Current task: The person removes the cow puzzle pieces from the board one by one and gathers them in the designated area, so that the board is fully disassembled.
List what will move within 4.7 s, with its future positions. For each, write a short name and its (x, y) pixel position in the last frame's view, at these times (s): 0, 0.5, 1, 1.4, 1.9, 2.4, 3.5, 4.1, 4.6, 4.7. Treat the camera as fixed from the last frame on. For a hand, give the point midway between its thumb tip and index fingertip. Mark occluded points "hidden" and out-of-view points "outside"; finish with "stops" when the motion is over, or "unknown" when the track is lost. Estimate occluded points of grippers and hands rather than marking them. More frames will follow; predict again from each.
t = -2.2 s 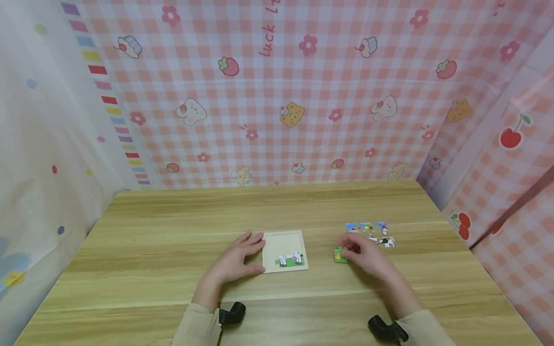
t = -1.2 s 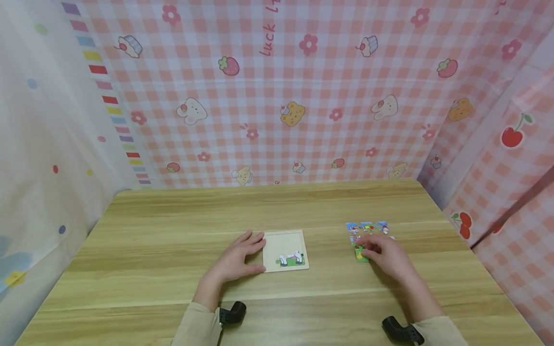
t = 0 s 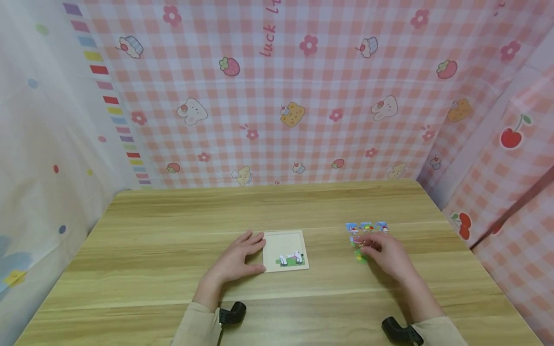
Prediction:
right hand: (353, 242) (323, 245) (289, 250) (282, 253) (281, 255) (281, 256) (281, 256) (282, 254) (284, 253) (286, 253)

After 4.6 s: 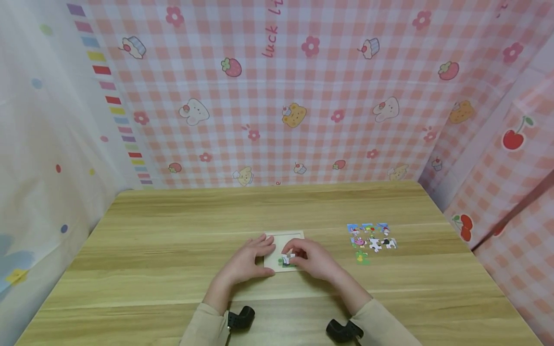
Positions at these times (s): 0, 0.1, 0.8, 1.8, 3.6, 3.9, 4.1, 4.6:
edge puzzle piece with cow legs and grass: (286, 260) (288, 260) (324, 259) (377, 258) hidden (378, 259) stops
right hand: (285, 253) (287, 253) (320, 252) (371, 250) (345, 245) (325, 247) (310, 249) (294, 253)

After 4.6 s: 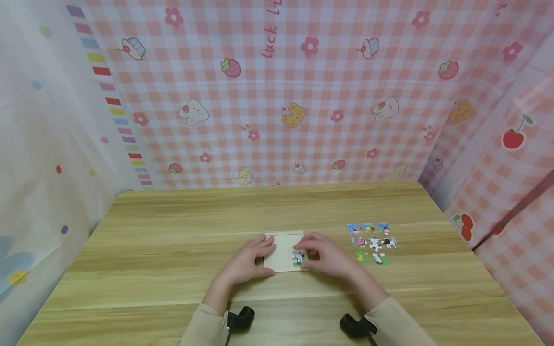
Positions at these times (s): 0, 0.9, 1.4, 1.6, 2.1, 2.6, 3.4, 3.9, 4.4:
corner puzzle piece with cow body and grass: (299, 259) (299, 259) (299, 259) (299, 259) (299, 258) (317, 253) (373, 251) (393, 253) (400, 256)
right hand: (294, 253) (294, 257) (295, 255) (295, 253) (296, 252) (314, 246) (367, 243) (386, 243) (391, 246)

